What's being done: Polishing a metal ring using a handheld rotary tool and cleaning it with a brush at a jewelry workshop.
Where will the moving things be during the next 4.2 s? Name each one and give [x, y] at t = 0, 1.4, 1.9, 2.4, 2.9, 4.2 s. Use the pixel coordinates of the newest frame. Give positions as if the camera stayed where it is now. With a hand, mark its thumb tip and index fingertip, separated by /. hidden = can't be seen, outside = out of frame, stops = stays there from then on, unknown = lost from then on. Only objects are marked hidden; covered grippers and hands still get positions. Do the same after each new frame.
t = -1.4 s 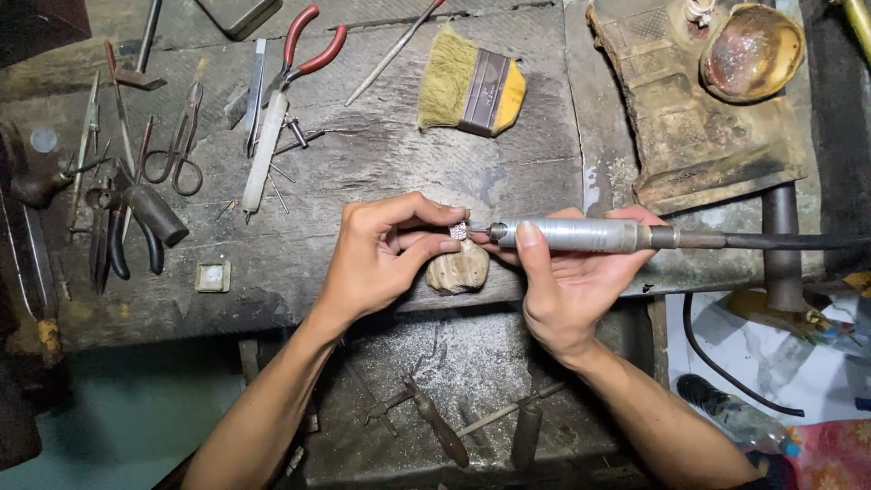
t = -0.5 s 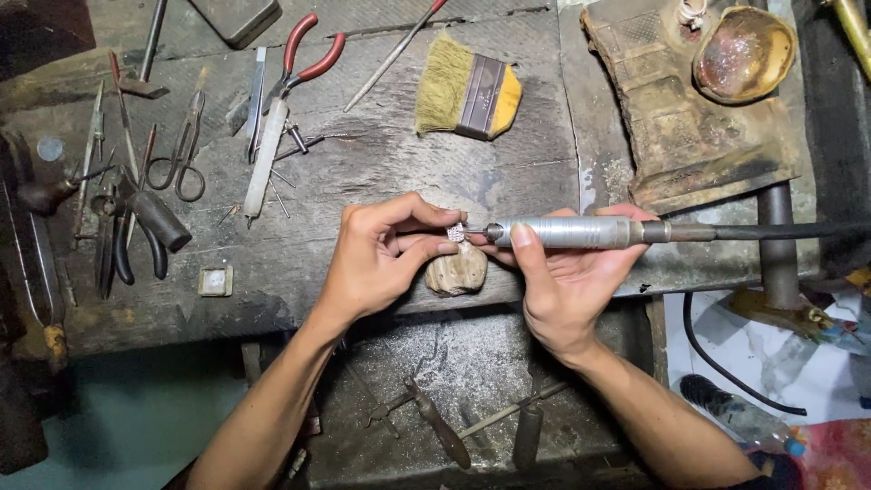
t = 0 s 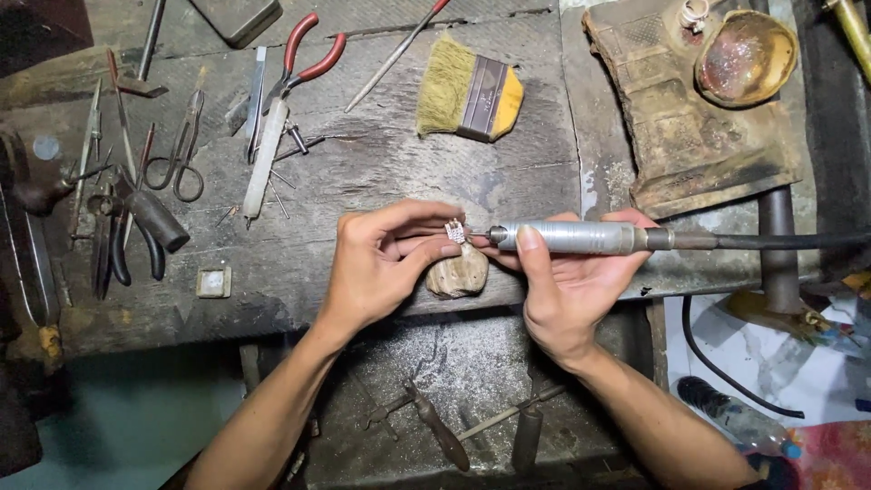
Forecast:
left hand: [460, 246]/[459, 209] [458, 245]/[460, 220] [459, 250]/[432, 231] [469, 259]/[454, 220] [466, 255]/[462, 225] [466, 256]/[462, 227]

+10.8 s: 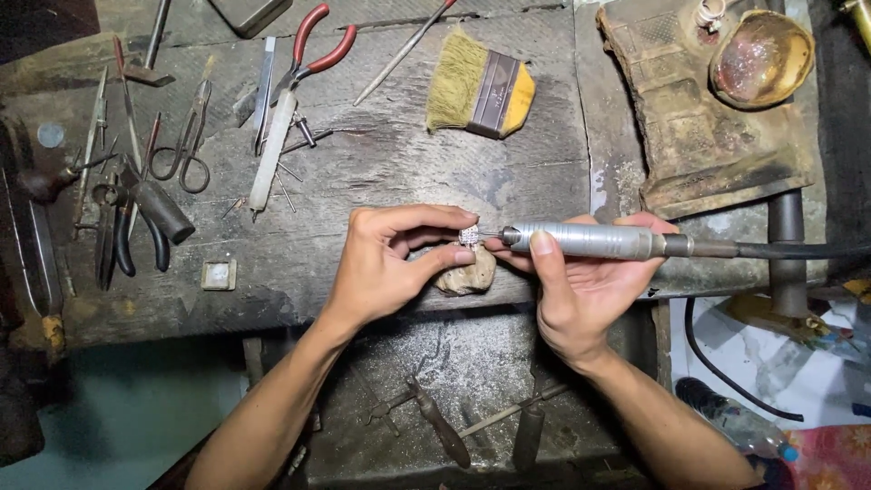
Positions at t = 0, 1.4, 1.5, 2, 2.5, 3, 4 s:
silver patterned ring: [468, 235] [466, 232] [465, 233] [464, 233] [464, 234] [448, 241] [447, 324]
silver rotary tool handpiece: [596, 241] [593, 249] [592, 249] [592, 254] [645, 221] [711, 107] [725, 123]
yellow-handled flat brush: [480, 86] [480, 86] [480, 86] [480, 86] [480, 86] [480, 86] [560, 342]
left hand: [473, 257]/[470, 222] [474, 251]/[467, 220] [474, 251]/[467, 220] [474, 251]/[467, 219] [472, 253]/[466, 222] [456, 258]/[439, 237] [457, 326]/[432, 309]
right hand: [538, 238]/[620, 219] [541, 245]/[623, 229] [540, 246]/[622, 230] [535, 247]/[626, 229] [607, 213]/[675, 206] [779, 132]/[768, 148] [598, 381]/[666, 368]

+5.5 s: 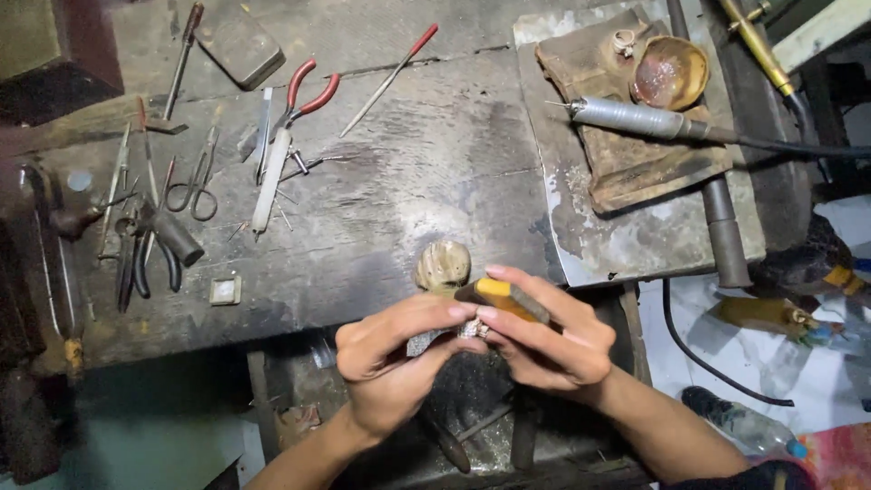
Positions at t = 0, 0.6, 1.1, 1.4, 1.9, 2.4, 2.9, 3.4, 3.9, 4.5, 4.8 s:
silver patterned ring: [472, 328] [474, 328] [476, 326] [475, 325] [474, 325] [472, 322] [474, 322] [470, 316] [452, 295] [449, 302] [451, 295]
yellow-handled flat brush: [498, 297] [498, 303] [502, 303] [501, 303] [500, 303] [499, 302] [499, 299] [496, 298] [533, 186] [457, 126] [457, 126]
left hand: [480, 343]/[461, 313] [478, 339]/[452, 306] [480, 335]/[464, 312] [485, 335]/[466, 315] [481, 332]/[465, 315] [480, 329]/[464, 315] [482, 333]/[464, 310] [476, 325]/[460, 306] [460, 304]/[444, 280] [450, 306]/[452, 288] [449, 306]/[447, 286]
right hand: [493, 323]/[489, 311] [496, 325]/[492, 311] [496, 328]/[492, 314] [498, 330]/[491, 312] [492, 328]/[488, 313] [491, 321]/[487, 309] [496, 321]/[488, 305] [488, 318]/[485, 303] [552, 158]/[570, 119] [586, 153]/[625, 104] [607, 133]/[626, 101]

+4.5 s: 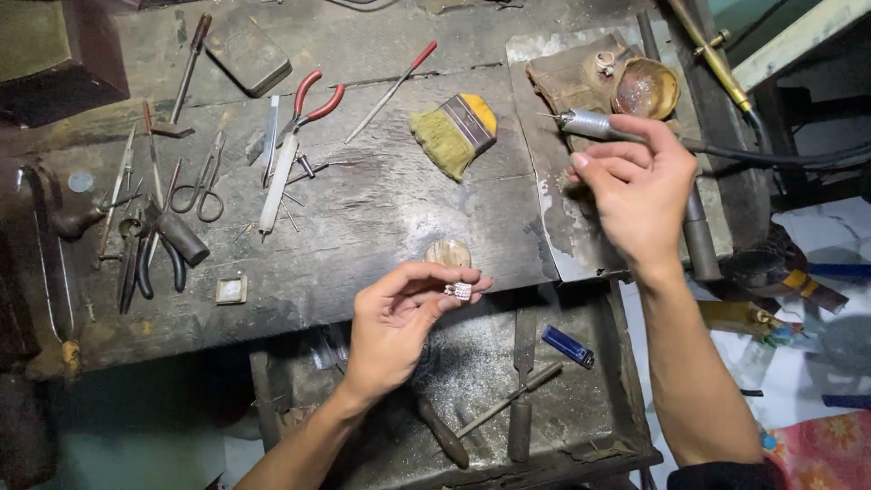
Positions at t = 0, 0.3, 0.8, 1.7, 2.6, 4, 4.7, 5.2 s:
silver patterned ring: [460, 291] [460, 286] [459, 231] [453, 236] stops
silver rotary tool handpiece: [611, 128] [612, 129] [631, 211] [544, 231] stops
left hand: [461, 295]/[462, 278] [458, 297]/[456, 277] [471, 247]/[465, 214] [443, 241]/[451, 232] [445, 243]/[451, 236] [441, 239]/[453, 229] stops
right hand: [578, 157]/[612, 114] [595, 140]/[611, 112] [593, 213]/[652, 192] [513, 232]/[561, 214] stops

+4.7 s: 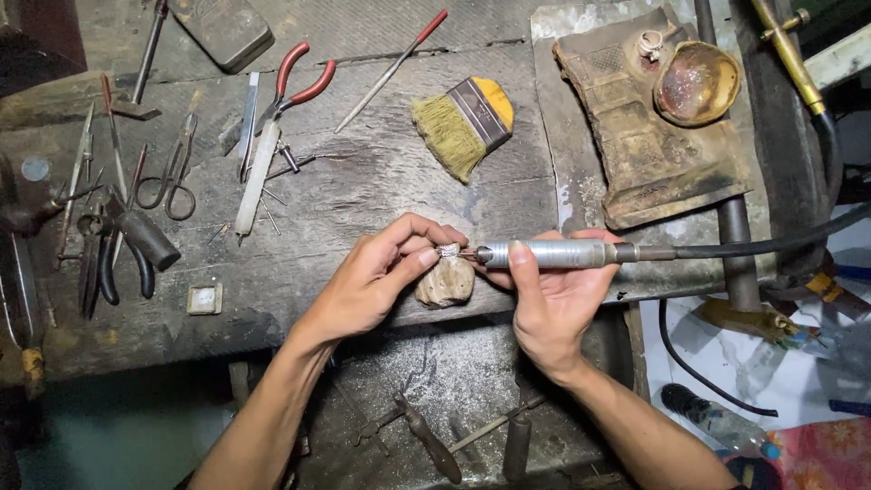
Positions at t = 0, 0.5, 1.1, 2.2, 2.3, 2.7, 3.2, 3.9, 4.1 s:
left hand: [435, 256]/[455, 243] [434, 257]/[454, 244] [434, 253]/[455, 243] [434, 254]/[455, 243] [432, 253]/[450, 237] [448, 260]/[446, 229] [448, 262]/[438, 249] [444, 260]/[448, 247] [445, 260]/[448, 247]

